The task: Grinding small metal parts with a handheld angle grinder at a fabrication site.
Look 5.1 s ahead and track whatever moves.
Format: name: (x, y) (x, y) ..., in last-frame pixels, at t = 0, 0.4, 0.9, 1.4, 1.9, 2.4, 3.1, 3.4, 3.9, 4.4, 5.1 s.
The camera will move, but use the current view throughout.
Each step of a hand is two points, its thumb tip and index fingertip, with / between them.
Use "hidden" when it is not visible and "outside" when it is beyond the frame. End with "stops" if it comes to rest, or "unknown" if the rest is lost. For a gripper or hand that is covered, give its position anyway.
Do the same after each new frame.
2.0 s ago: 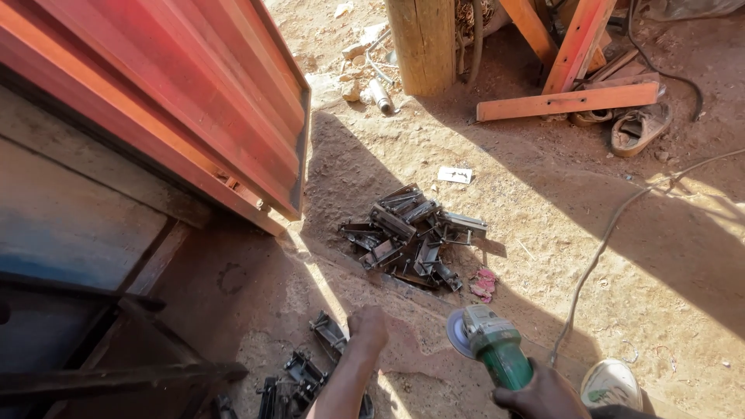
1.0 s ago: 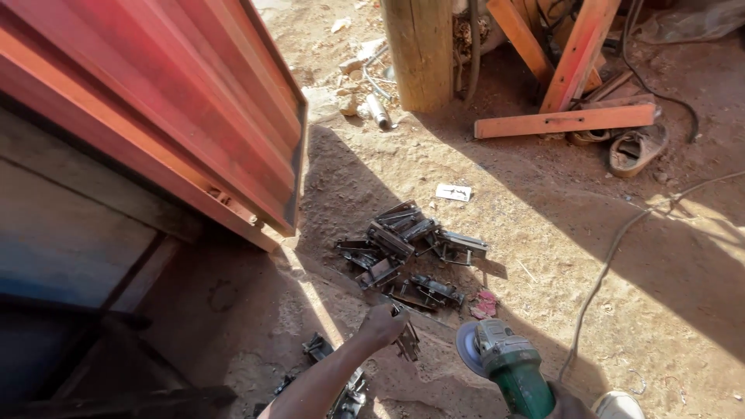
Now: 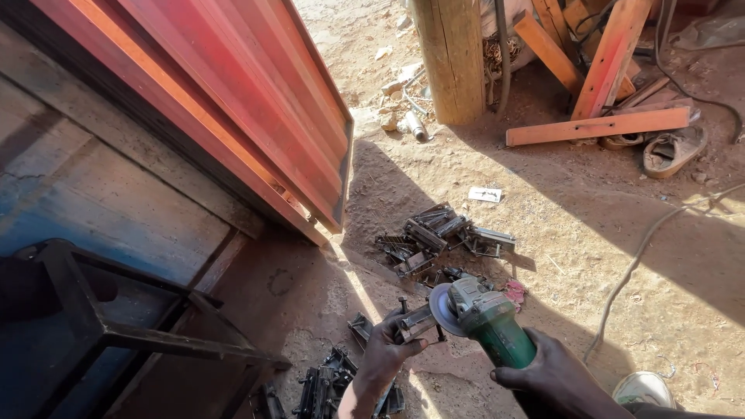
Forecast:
green angle grinder: (494, 326) (479, 332) (482, 334) (479, 333) (480, 332) (503, 320) (512, 315) (507, 316) stops
left hand: (429, 343)/(426, 317) (426, 347)/(429, 331) (428, 347)/(430, 328) (432, 348)/(436, 329) (427, 343)/(430, 326) (425, 341)/(427, 323) (420, 333)/(421, 320) (423, 337)/(424, 320) (424, 337)/(429, 315) (425, 338)/(428, 321) (423, 334)/(426, 312)
right hand: (494, 374)/(504, 344) (480, 383)/(490, 342) (483, 384)/(489, 340) (482, 386)/(487, 338) (481, 384)/(488, 341) (493, 362)/(513, 334) (501, 351)/(518, 334) (497, 355)/(518, 327) (496, 357)/(516, 325) (495, 358)/(525, 321) (493, 356)/(519, 328)

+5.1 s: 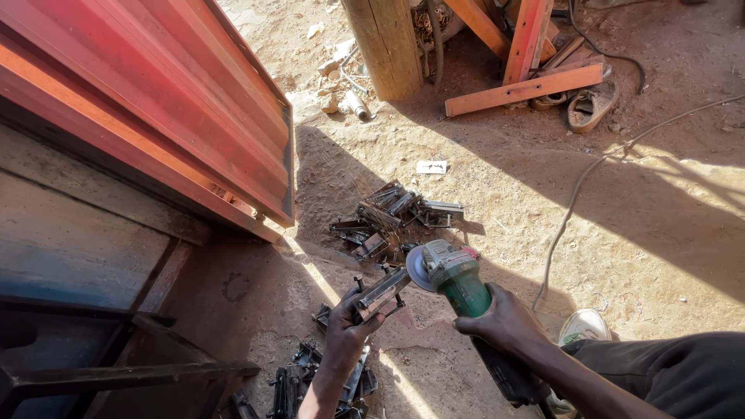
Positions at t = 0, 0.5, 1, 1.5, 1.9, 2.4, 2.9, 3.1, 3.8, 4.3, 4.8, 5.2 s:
green angle grinder: (463, 286) (465, 286) (460, 292) (455, 298) (449, 302) (452, 300) (446, 300) (446, 301) (450, 297) (453, 295) (448, 304) (447, 309)
metal latch with bolts: (382, 293) (384, 293) (378, 291) (382, 295) (379, 298) (379, 293) (376, 292) (379, 292) (381, 290) (363, 317) (382, 309) (381, 302)
left hand: (384, 315)/(385, 293) (385, 316)/(386, 297) (357, 287)/(370, 288) (352, 288)/(373, 296) (369, 300)/(377, 299) (370, 299)/(380, 291) (376, 302)/(369, 286) (380, 301)/(374, 288) (370, 296)/(377, 290) (377, 328)/(366, 316) (359, 303)/(366, 295) (363, 304)/(364, 284)
right hand: (453, 324)/(476, 292) (457, 325)/(475, 293) (455, 331)/(469, 309) (449, 339)/(469, 300) (444, 343)/(460, 304) (449, 340)/(462, 300) (442, 340)/(455, 298) (443, 342)/(455, 301) (446, 336)/(459, 303) (448, 335)/(461, 305) (445, 344)/(454, 308) (444, 349)/(452, 319)

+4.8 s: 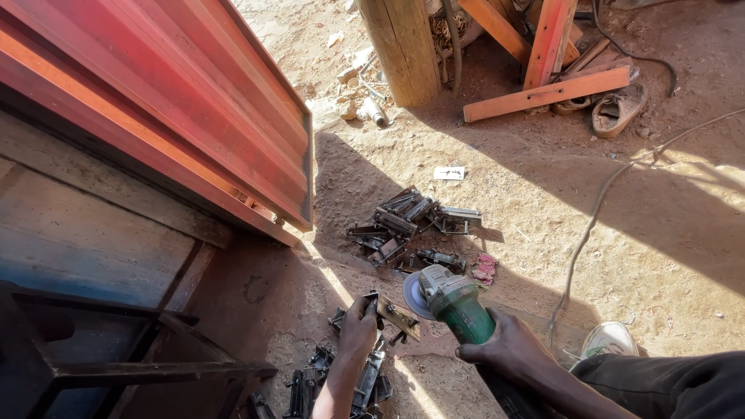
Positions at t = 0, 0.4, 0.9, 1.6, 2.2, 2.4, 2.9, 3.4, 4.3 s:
metal latch with bolts: (396, 315) (396, 309) (404, 311) (406, 314) (403, 305) (402, 305) (394, 298) stops
left hand: (374, 309)/(381, 301) (377, 311)/(379, 291) (382, 323)/(369, 297) (384, 316)/(380, 297) (377, 309)/(377, 290) (379, 312)/(377, 292) (366, 301)/(372, 292) stops
right hand: (458, 353)/(469, 317) (457, 358)/(466, 329) (454, 358)/(471, 312) (451, 355)/(469, 309) (461, 345)/(483, 306) (459, 347)/(478, 310) (466, 343)/(483, 313) (462, 344)/(481, 309) (461, 344)/(479, 307)

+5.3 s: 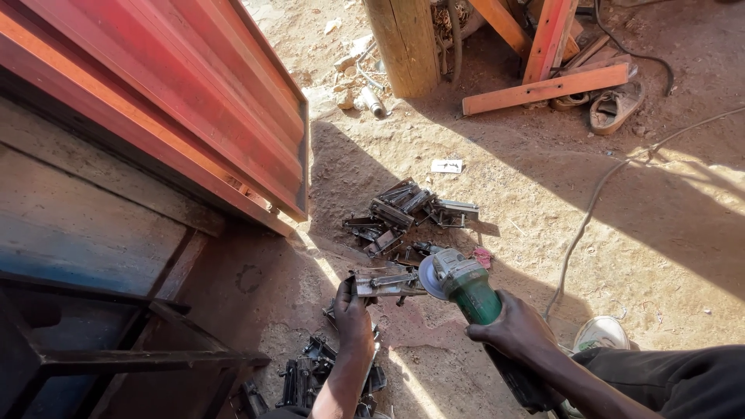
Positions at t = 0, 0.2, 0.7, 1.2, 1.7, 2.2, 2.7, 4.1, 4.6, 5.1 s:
green angle grinder: (474, 293) (470, 292) (472, 293) (468, 296) (471, 293) (468, 293) (476, 294) hidden hidden (497, 292)
metal latch with long flat plate: hidden hidden hidden hidden hidden hidden hidden (418, 269) (409, 263) (405, 310)
metal latch with side rod: (430, 248) (430, 248) (430, 248) (430, 248) (430, 248) (430, 248) (430, 248) (430, 248) (430, 248) (420, 287)
left hand: (359, 288)/(360, 273) (359, 288)/(359, 282) (356, 287)/(358, 279) (357, 287)/(359, 280) (356, 285)/(360, 279) (362, 286)/(362, 278) (360, 285)/(363, 276) (417, 271)/(419, 257) (420, 272)/(421, 259) (411, 335)/(391, 329)

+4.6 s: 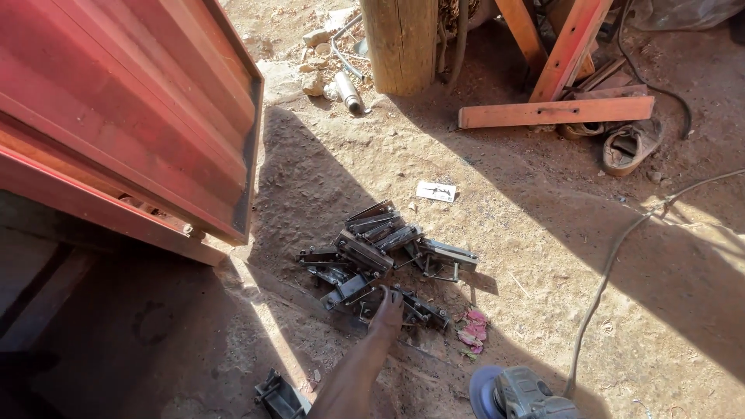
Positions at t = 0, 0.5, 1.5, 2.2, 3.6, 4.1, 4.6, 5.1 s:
metal latch with long flat plate: (382, 319) outside outside outside outside outside outside outside
metal latch with side rod: (424, 312) outside outside stops
left hand: (396, 334)/(398, 314) outside outside outside outside outside outside outside

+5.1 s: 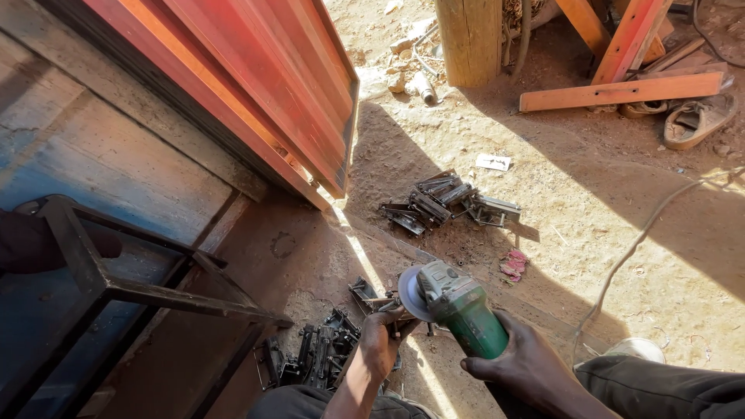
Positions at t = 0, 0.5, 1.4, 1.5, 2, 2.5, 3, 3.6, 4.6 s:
green angle grinder: (469, 319) (472, 317) (495, 304) (498, 301) (496, 301) (513, 291) (502, 299) stops
metal latch with long flat plate: (396, 306) (400, 305) (398, 292) (399, 290) (397, 289) (398, 284) (398, 286) (399, 286) (403, 298)
left hand: (403, 312)/(408, 304) (404, 313)/(408, 304) (388, 310)/(384, 305) (383, 308)/(381, 303) (385, 304)/(384, 301) (379, 301)/(376, 297) (385, 302)/(383, 294) (385, 302)/(386, 294) (398, 323)/(401, 315)
right hand: (464, 363)/(469, 326) (467, 361)/(475, 331) (485, 343)/(501, 309) (489, 339)/(501, 309) (487, 341)/(496, 315) (501, 329)/(523, 298) (492, 340)/(515, 294) (495, 340)/(515, 295) (494, 344)/(506, 313)

